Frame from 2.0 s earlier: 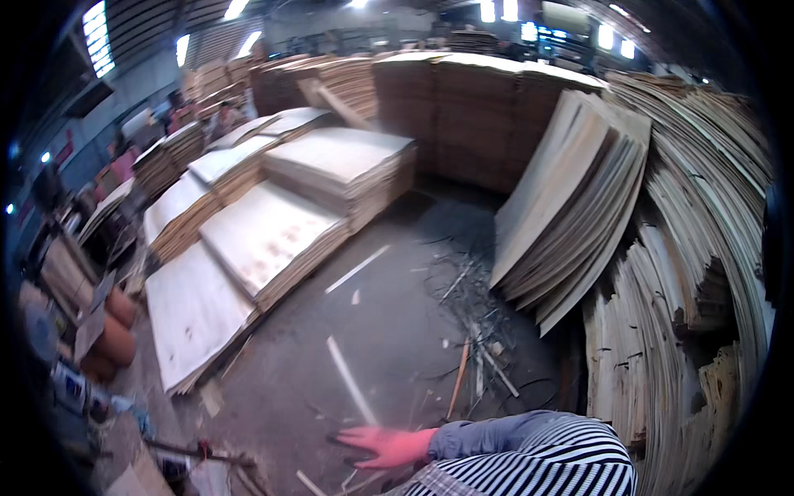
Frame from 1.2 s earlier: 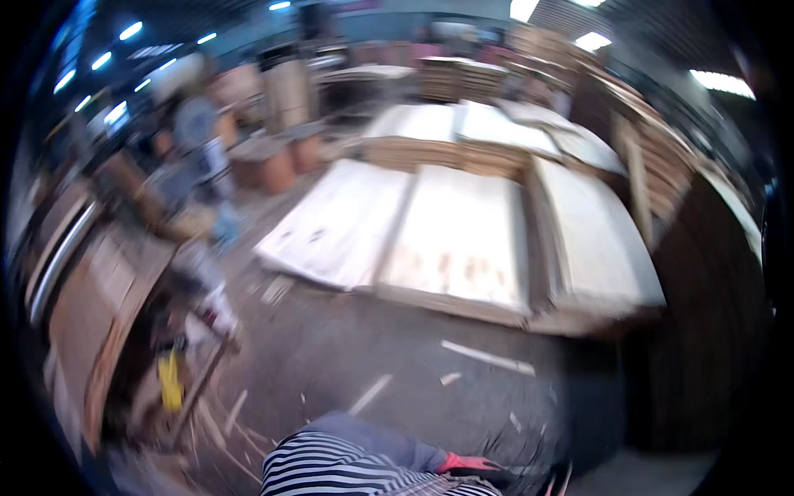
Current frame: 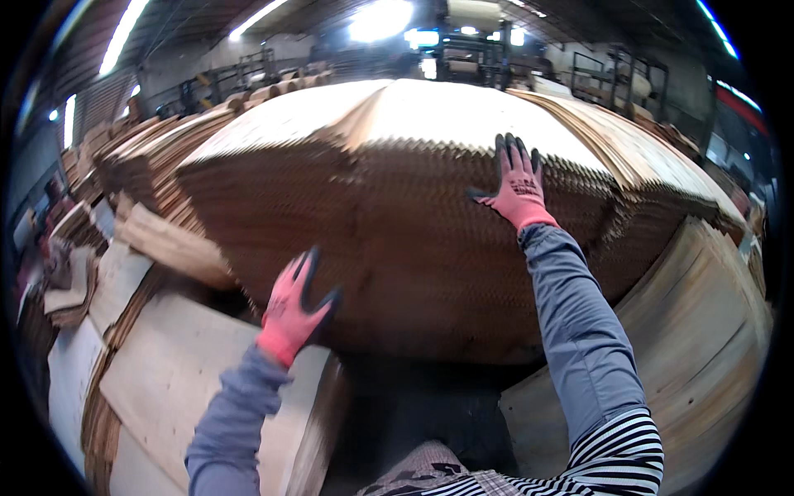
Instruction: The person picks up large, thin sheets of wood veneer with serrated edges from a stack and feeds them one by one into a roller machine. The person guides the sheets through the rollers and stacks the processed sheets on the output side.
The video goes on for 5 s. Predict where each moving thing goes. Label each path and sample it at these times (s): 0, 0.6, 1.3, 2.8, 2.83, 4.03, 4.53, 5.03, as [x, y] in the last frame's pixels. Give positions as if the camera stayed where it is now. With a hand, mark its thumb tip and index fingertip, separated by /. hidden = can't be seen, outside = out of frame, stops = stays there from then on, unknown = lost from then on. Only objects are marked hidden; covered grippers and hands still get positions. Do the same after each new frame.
bundle of serrated veneer sheets: [453, 118] [452, 116] [461, 109] [511, 335] [504, 334] [504, 192] [539, 249] [683, 478]
left hand: [330, 294]/[314, 253] [408, 151]/[410, 108] [397, 122]/[407, 87] [330, 469]/[330, 464] [331, 469]/[330, 465] [440, 283]/[432, 271] [462, 314]/[466, 302] outside
right hand: [477, 197]/[502, 136] [481, 155]/[480, 110] [482, 129]/[478, 98] outside/[525, 468] [546, 474]/[556, 439] [606, 281]/[597, 291] [640, 349]/[634, 348] unknown

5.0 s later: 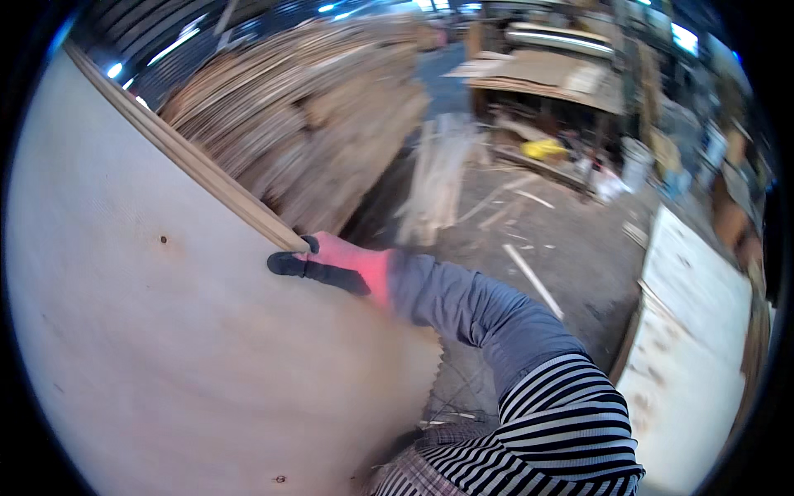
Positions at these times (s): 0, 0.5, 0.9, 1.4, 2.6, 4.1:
bundle of serrated veneer sheets: [174, 322] [463, 54] [496, 31] [522, 42] [540, 88] [526, 78]
left hand: [201, 415]/[209, 397] [353, 169]/[362, 174] [407, 86]/[414, 95] [458, 47]/[464, 54] [507, 77]/[503, 82] [498, 91]/[495, 92]
right hand: [286, 255]/[281, 256] [557, 117]/[554, 125] [582, 79]/[584, 89] [589, 73]/[591, 80] [571, 80]/[574, 67] [533, 92]/[537, 84]

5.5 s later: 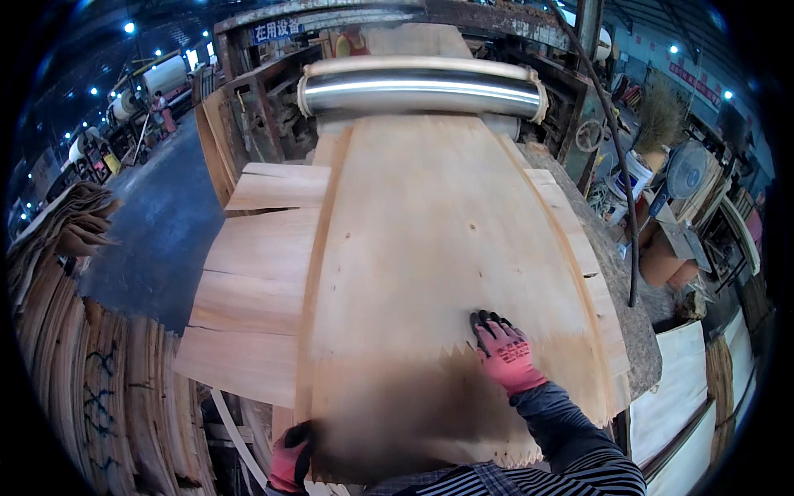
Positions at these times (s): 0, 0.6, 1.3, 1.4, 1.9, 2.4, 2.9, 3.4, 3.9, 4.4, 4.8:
serrated veneer sheet: [440, 236] [402, 293] [415, 190] [441, 180] [253, 305] [253, 305] hidden hidden hidden hidden hidden
serrated veneer sheet: hidden hidden hidden [439, 352] [454, 344] [341, 415] [414, 220] [318, 270] [318, 270] hidden hidden
serrated veneer sheet: hidden hidden hidden hidden hidden hidden [422, 373] [420, 353] [392, 393] [359, 383] [329, 367]
left hand: [314, 437]/[310, 425] [322, 432]/[310, 410] [318, 433]/[314, 423] [318, 429]/[318, 420] [374, 452]/[379, 407] [299, 453]/[317, 427] [332, 434]/[328, 418] [326, 430]/[327, 414] [353, 463]/[364, 436] [339, 415]/[319, 378] [314, 434]/[303, 405]
right hand: [479, 350]/[478, 326] [509, 407]/[507, 385] [477, 318]/[476, 291] [475, 300]/[475, 271] [493, 472]/[502, 439] [490, 495]/[496, 483] [456, 303]/[456, 284] [460, 479]/[466, 441] outside/[506, 476] [444, 484]/[447, 441] [477, 459]/[489, 431]

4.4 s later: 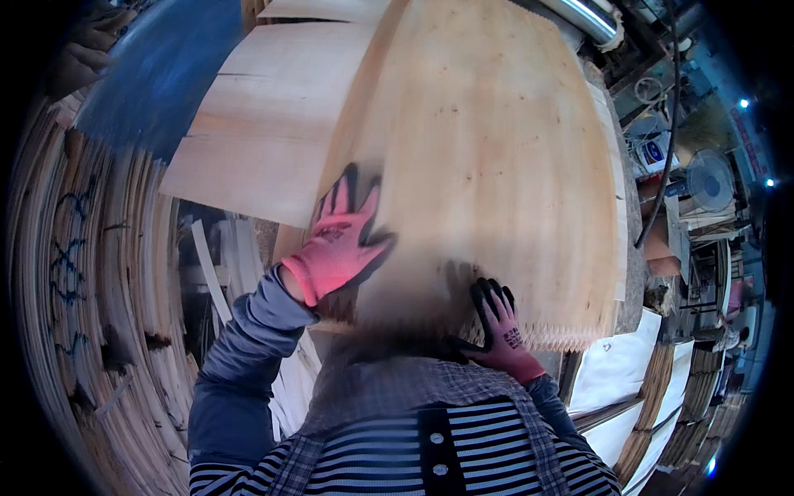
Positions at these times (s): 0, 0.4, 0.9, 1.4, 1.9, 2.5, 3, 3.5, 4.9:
serrated veneer sheet: [484, 167] [520, 105] [565, 28] [578, 72] hidden hidden hidden hidden hidden
serrated veneer sheet: hidden hidden [459, 206] [528, 176] [584, 142] [591, 64] [520, 7] hidden hidden
serrated veneer sheet: hidden hidden hidden hidden hidden [489, 216] [539, 213] [540, 128] outside
serrated veneer sheet: hidden hidden hidden hidden hidden hidden [393, 246] [393, 246] [508, 209]
left hand: [382, 233]/[370, 180] [345, 256]/[336, 216] [335, 248]/[333, 233] [423, 192]/[465, 136] [375, 301]/[372, 272] [376, 273]/[379, 262] [465, 388]/[481, 346] [388, 316]/[375, 278] [373, 323]/[375, 285]
right hand: [461, 350]/[478, 297] [532, 319]/[551, 288] [502, 160]/[513, 130] [571, 338]/[588, 310] [550, 330]/[568, 294] [513, 187]/[527, 157] [547, 388]/[566, 365] [534, 315]/[557, 279] [497, 402]/[522, 367]

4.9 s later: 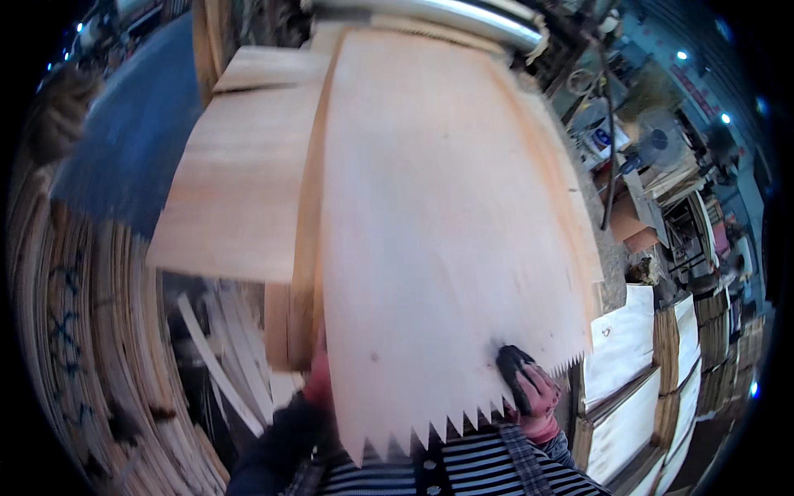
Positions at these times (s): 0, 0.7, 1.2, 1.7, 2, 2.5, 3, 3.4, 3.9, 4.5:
serrated veneer sheet: [440, 223] [486, 71] [438, 69] hidden hidden hidden hidden hidden hidden hidden
serrated veneer sheet: hidden [431, 228] [449, 213] [457, 199] [454, 186] [472, 110] [491, 74] [482, 26] hidden hidden
serrated veneer sheet: hidden hidden hidden [431, 309] [431, 309] [431, 309] [431, 309] [476, 213] [478, 128] [429, 76]
left hand: [366, 353]/[361, 321] [361, 350]/[338, 325] [391, 330]/[403, 308] [326, 317]/[328, 299] [351, 338]/[327, 309] [367, 331]/[342, 311] [357, 323]/[351, 315] [403, 350]/[412, 332] [328, 325]/[305, 304] [333, 322]/[314, 290]
right hand: [495, 396]/[508, 359] [438, 161]/[444, 138] [473, 346]/[489, 307] [460, 280]/[482, 252] [454, 277]/[476, 247] [432, 234]/[452, 206] [432, 260]/[443, 215] [516, 386]/[530, 362] [484, 262]/[488, 229] [445, 260]/[452, 224]

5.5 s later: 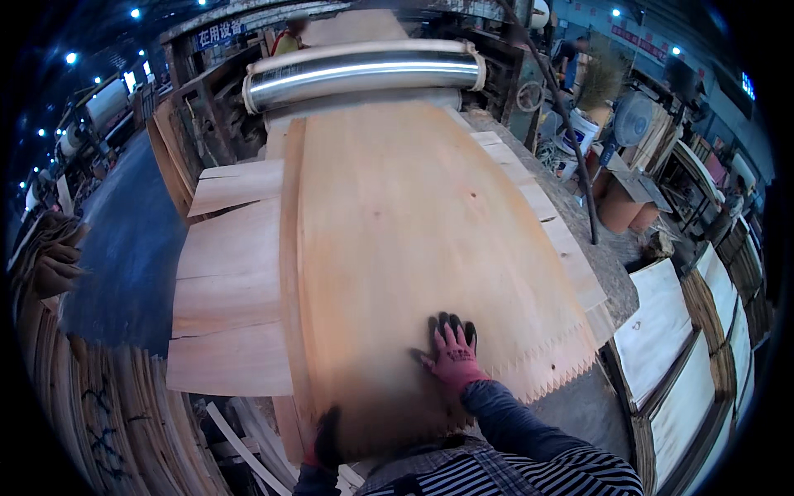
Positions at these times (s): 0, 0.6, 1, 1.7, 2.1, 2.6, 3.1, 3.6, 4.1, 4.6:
serrated veneer sheet: [416, 248] [391, 167] [350, 145] hidden hidden hidden hidden hidden hidden hidden
serrated veneer sheet: hidden [411, 334] [406, 296] [404, 262] [368, 237] [407, 166] [314, 191] [314, 191] hidden hidden
serrated veneer sheet: hidden hidden hidden [333, 331] [333, 331] [333, 331] [395, 358] [346, 299] [387, 173] [317, 186]
serrated veneer sheet: hidden hidden hidden hidden hidden hidden [315, 351] [315, 351] [315, 351] [397, 357]
left hand: [335, 415]/[344, 407] [338, 417]/[338, 408] [333, 407]/[352, 399] [392, 398]/[397, 361] [338, 410]/[307, 394] [317, 403]/[316, 390] [428, 422]/[408, 368] [341, 429]/[321, 408] [335, 427]/[326, 408] [429, 476]/[435, 436]
right hand: [418, 357]/[439, 323] [398, 236]/[414, 208] [445, 392]/[455, 358] [484, 398]/[486, 366] [474, 342]/[474, 310] [402, 274]/[400, 249] [509, 429]/[512, 395] [464, 414]/[450, 390] [411, 270]/[406, 242] [494, 441]/[500, 401]

